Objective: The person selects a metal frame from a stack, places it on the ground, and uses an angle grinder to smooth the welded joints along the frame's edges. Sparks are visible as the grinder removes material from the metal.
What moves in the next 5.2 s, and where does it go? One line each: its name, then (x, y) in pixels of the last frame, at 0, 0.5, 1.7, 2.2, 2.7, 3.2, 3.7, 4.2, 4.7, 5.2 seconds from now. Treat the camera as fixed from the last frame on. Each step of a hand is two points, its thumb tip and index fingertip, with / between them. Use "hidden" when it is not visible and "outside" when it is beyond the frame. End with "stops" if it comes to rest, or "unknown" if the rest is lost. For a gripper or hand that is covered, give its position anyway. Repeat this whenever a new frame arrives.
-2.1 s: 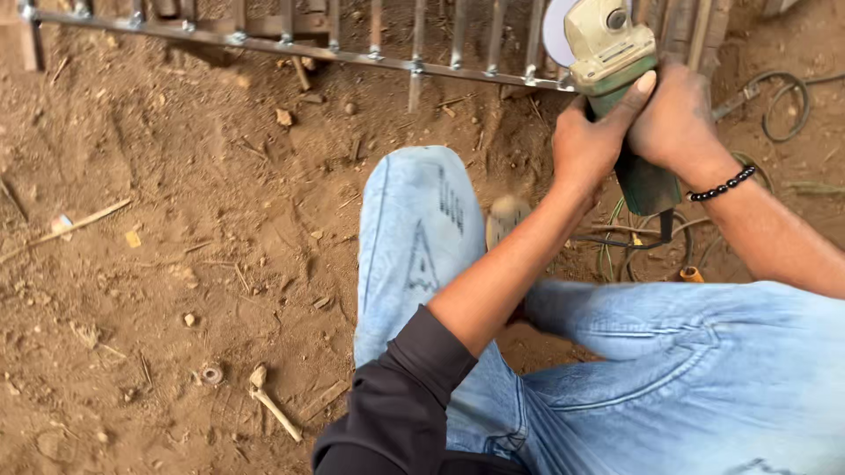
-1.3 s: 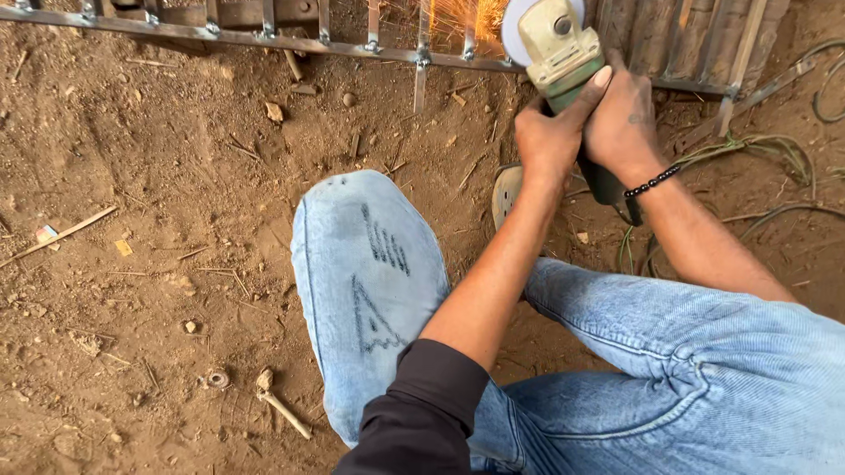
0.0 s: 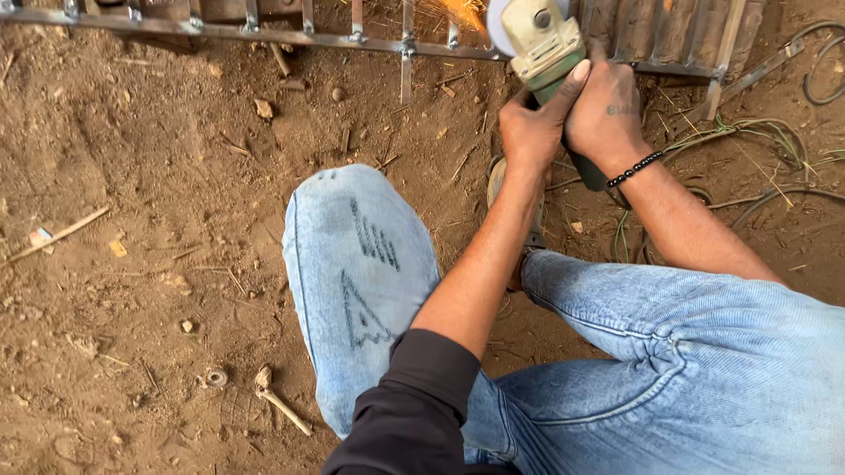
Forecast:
green and beige angle grinder: (554, 75) (556, 77) (524, 61) (520, 60) (520, 56) (521, 53) (515, 51) (508, 52) (519, 63) (479, 52)
left hand: (578, 75)/(561, 78) (583, 79)/(566, 83) (545, 57)/(531, 61) (545, 51)/(529, 56) (546, 50)/(532, 52) (542, 52)/(528, 56) (540, 43)/(529, 49) (533, 44)/(522, 52) (544, 53)/(532, 56) (504, 45)/(498, 47)
right hand: (569, 75)/(579, 40) (570, 82)/(583, 48) (544, 62)/(546, 26) (544, 58)/(551, 24) (542, 58)/(546, 15) (544, 57)/(543, 28) (541, 51)/(542, 24) (535, 49)/(534, 22) (544, 61)/(542, 24) (494, 56)/(499, 33)

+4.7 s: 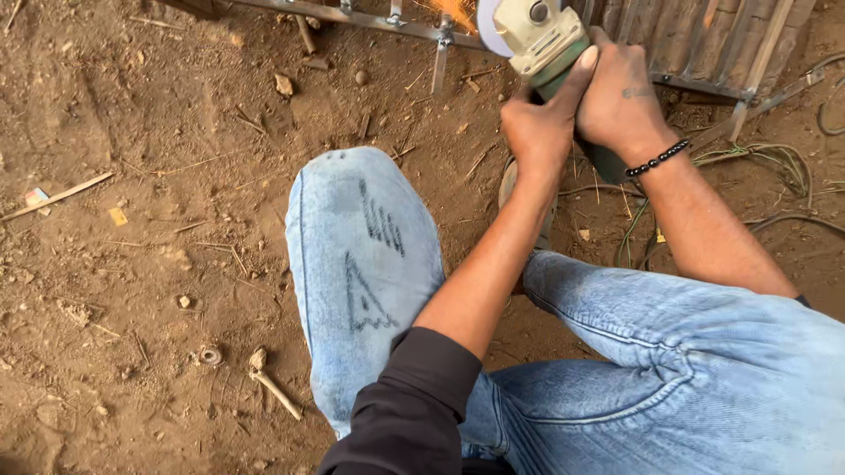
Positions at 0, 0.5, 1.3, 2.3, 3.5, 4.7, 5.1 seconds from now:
green and beige angle grinder: (558, 66) (521, 51) (509, 53) (515, 55) (509, 48) (518, 65) (507, 51)
left hand: (588, 59)/(572, 61) (550, 47)/(539, 47) (534, 47)/(521, 48) (536, 51)/(524, 50) (536, 47)/(520, 51) (543, 59)/(529, 63) (531, 51)/(520, 50)
right hand: (585, 67)/(587, 29) (537, 57)/(544, 33) (527, 53)/(535, 18) (532, 54)/(542, 22) (530, 53)/(535, 24) (537, 68)/(543, 36) (530, 58)/(536, 23)

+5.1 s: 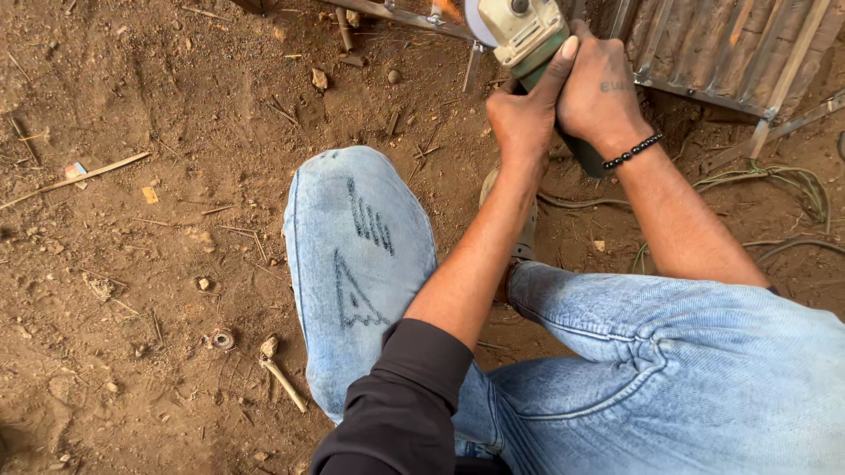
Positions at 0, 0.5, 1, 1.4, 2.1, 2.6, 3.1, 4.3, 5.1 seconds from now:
green and beige angle grinder: (541, 55) (534, 59) (544, 58) (544, 53) (573, 44) (583, 3) (507, 32) (496, 33) (490, 33)
left hand: (566, 56)/(553, 57) (562, 52)/(547, 57) (567, 57)/(552, 65) (569, 55)/(553, 63) (599, 40)/(573, 44) (597, 22)/(583, 11) (516, 44)/(515, 55) (511, 41)/(508, 48) (506, 34)/(501, 48)
right hand: (563, 64)/(571, 31) (556, 61)/(561, 34) (558, 63)/(566, 27) (562, 62)/(566, 32) (591, 32)/(595, 20) (578, 26)/outside (513, 47)/(532, 16) (496, 52)/(511, 19) (493, 45)/(508, 18)

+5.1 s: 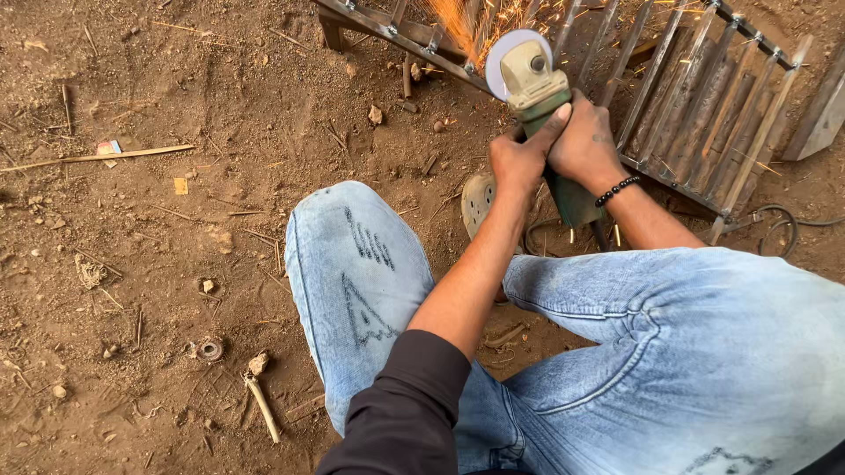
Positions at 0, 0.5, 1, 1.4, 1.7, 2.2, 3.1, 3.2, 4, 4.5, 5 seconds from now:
green and beige angle grinder: (547, 108) (548, 105) (558, 112) (552, 109) (551, 92) (527, 84) (521, 81) (521, 83) (518, 81) (526, 90) (523, 86)
left hand: (565, 111)/(549, 121) (563, 114)/(554, 124) (572, 119)/(559, 125) (569, 115)/(555, 127) (569, 96)/(553, 98) (546, 90)/(530, 100) (539, 88)/(531, 95) (540, 86)/(530, 93) (534, 90)/(527, 90) (542, 93)/(530, 101) (541, 92)/(528, 98)
right hand: (549, 117)/(562, 100) (549, 120)/(565, 100) (554, 124)/(571, 103) (554, 122)/(568, 106) (557, 100)/(566, 85) (535, 98)/(545, 72) (529, 97)/(541, 76) (529, 94)/(540, 75) (522, 98)/(536, 75) (532, 97)/(544, 78) (530, 99)/(538, 75)

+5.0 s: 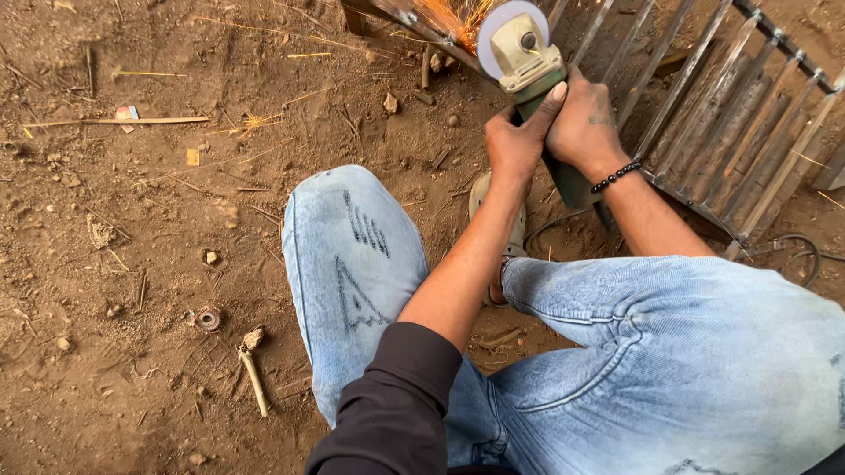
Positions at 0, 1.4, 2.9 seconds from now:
green and beige angle grinder: (541, 87) (508, 46) (500, 53)
left hand: (558, 95)/(546, 100) (526, 46)/(515, 54) (522, 50)/(508, 59)
right hand: (547, 101)/(557, 77) (523, 49)/(530, 27) (519, 53)/(529, 41)

